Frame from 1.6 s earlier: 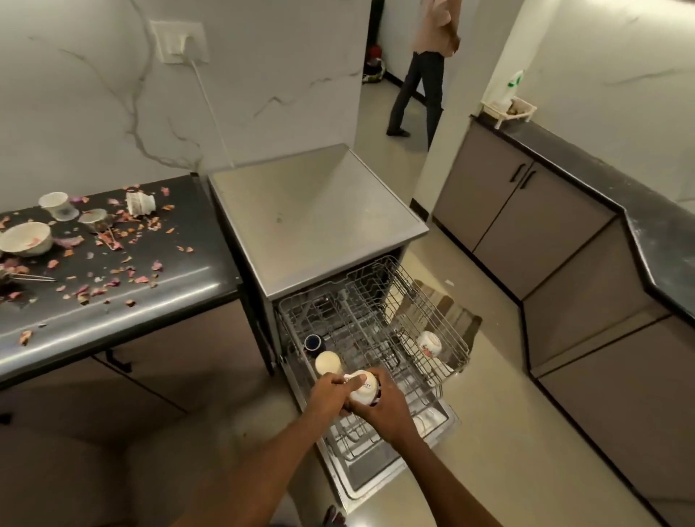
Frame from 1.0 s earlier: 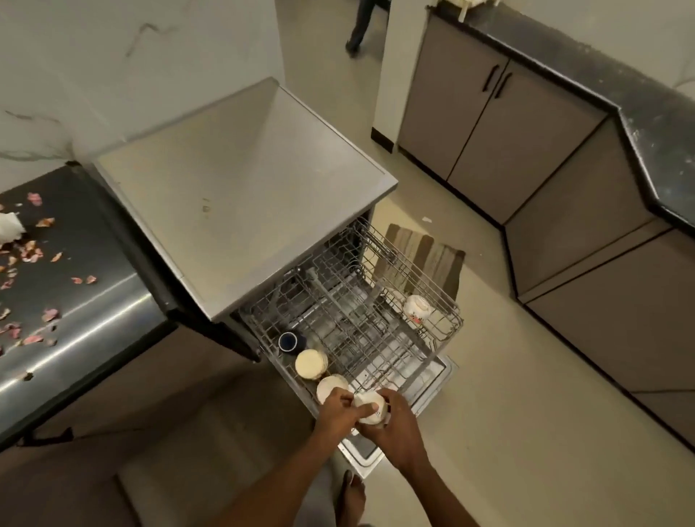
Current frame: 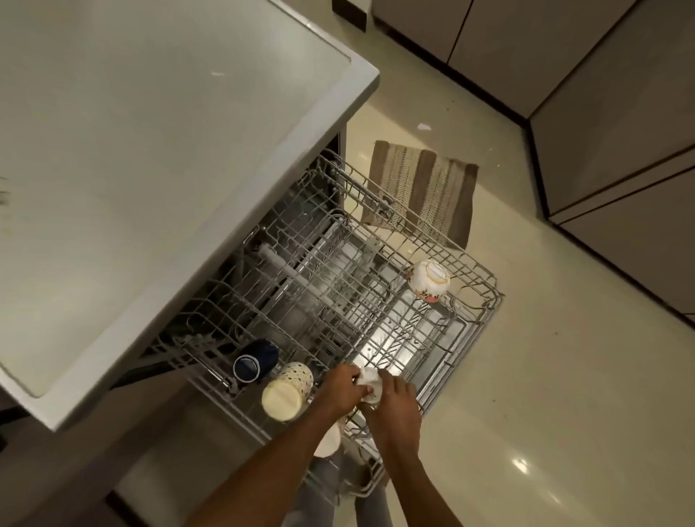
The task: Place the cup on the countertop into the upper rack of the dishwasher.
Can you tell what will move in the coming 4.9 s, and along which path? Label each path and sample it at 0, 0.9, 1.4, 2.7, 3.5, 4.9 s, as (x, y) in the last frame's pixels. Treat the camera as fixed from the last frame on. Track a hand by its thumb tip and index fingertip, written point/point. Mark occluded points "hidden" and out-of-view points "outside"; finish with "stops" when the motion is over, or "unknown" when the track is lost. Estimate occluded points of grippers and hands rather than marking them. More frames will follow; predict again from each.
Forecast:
left hand: (371, 390)/(368, 377) (361, 399)/(358, 386) (333, 514)/(336, 518) outside outside outside
right hand: (358, 407)/(377, 375) (391, 407)/(391, 385) (390, 467)/(386, 455) outside outside outside

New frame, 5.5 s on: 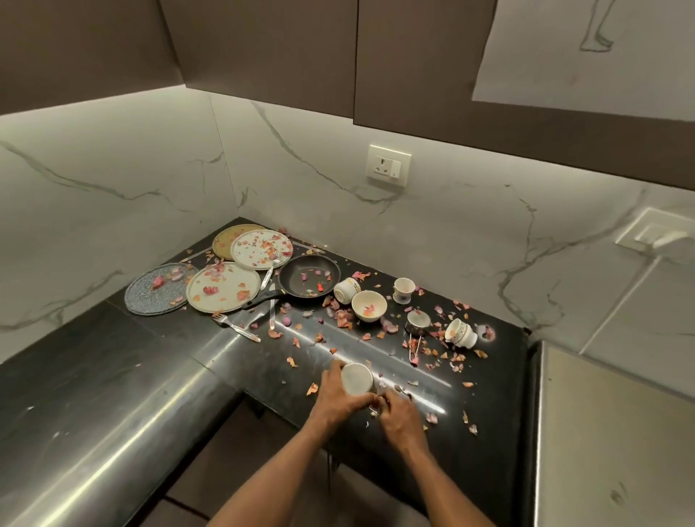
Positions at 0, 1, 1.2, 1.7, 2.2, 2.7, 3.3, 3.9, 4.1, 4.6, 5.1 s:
larger steel cup with wire handle: (356, 380) outside outside outside outside outside outside outside outside outside outside
left hand: (379, 399)/(350, 369) outside outside outside outside outside outside outside outside outside outside
right hand: (380, 402)/(375, 409) outside outside outside outside outside outside outside outside outside outside

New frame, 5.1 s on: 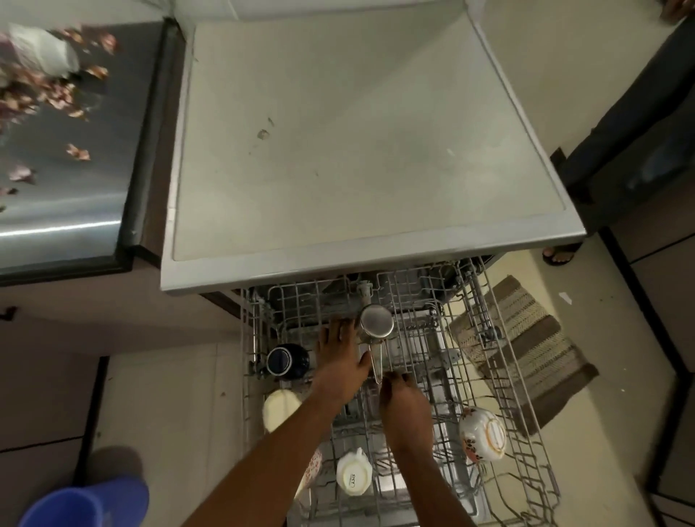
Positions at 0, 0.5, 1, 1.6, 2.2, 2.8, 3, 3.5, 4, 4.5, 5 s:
left hand: (372, 351)/(352, 313) (294, 423)/(302, 419) outside outside outside outside outside outside outside outside outside
right hand: (385, 387)/(384, 382) (347, 399)/(357, 412) outside outside outside outside outside outside outside outside outside

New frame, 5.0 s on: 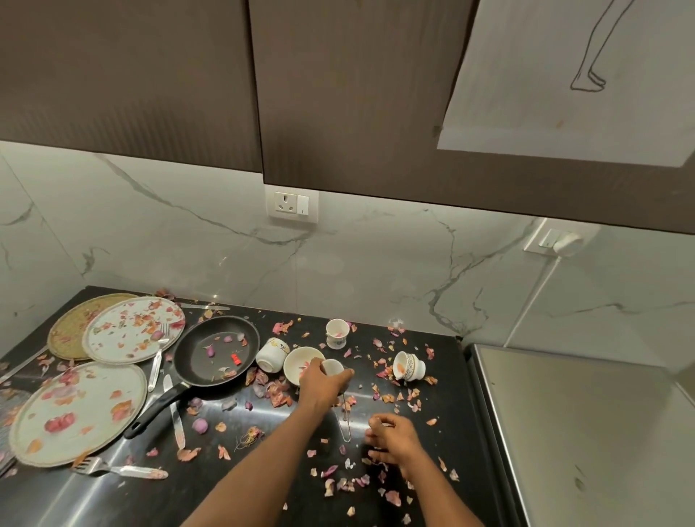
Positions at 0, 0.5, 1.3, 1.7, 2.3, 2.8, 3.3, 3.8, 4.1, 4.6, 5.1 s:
smaller steel cup with wire handle: (332, 371) (334, 401) outside outside outside outside outside outside outside outside outside
left hand: (354, 370)/(333, 367) (361, 394)/(325, 388) outside outside outside outside outside outside outside outside outside
right hand: (371, 422)/(369, 421) (365, 458)/(360, 459) outside outside unknown

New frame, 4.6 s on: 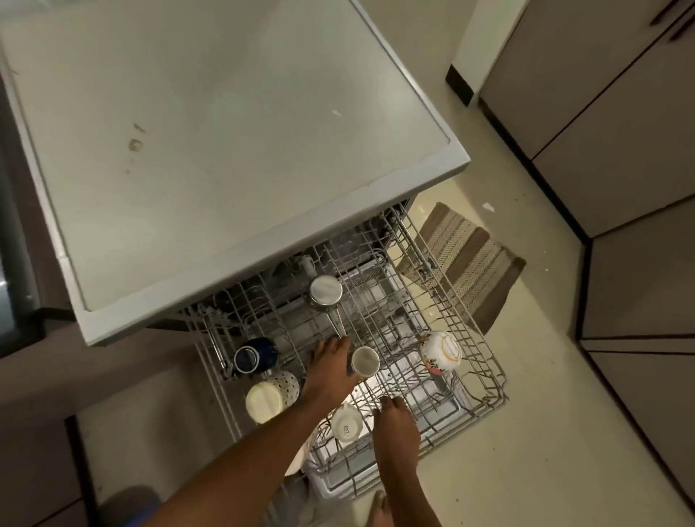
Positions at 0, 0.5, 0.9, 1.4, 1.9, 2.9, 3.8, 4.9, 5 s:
left hand: (361, 372)/(350, 336) (293, 423)/(299, 410) (191, 521)/(203, 505) outside outside outside outside outside outside
right hand: (379, 417)/(379, 407) (336, 425)/(336, 430) (241, 511)/(251, 507) outside outside outside outside outside outside

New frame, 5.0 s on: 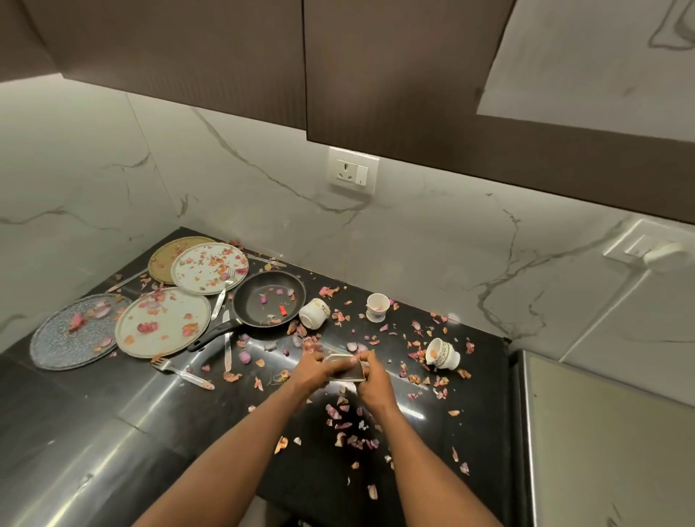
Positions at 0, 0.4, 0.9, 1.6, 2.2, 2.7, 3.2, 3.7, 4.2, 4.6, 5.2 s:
dark bowl with cream interior: (345, 367) (354, 408) outside outside hidden outside outside outside outside stops
left hand: (355, 362)/(344, 367) (369, 416)/(353, 393) outside/(364, 516) outside unknown
right hand: (358, 379)/(352, 367) (381, 409)/(371, 412) outside outside unknown

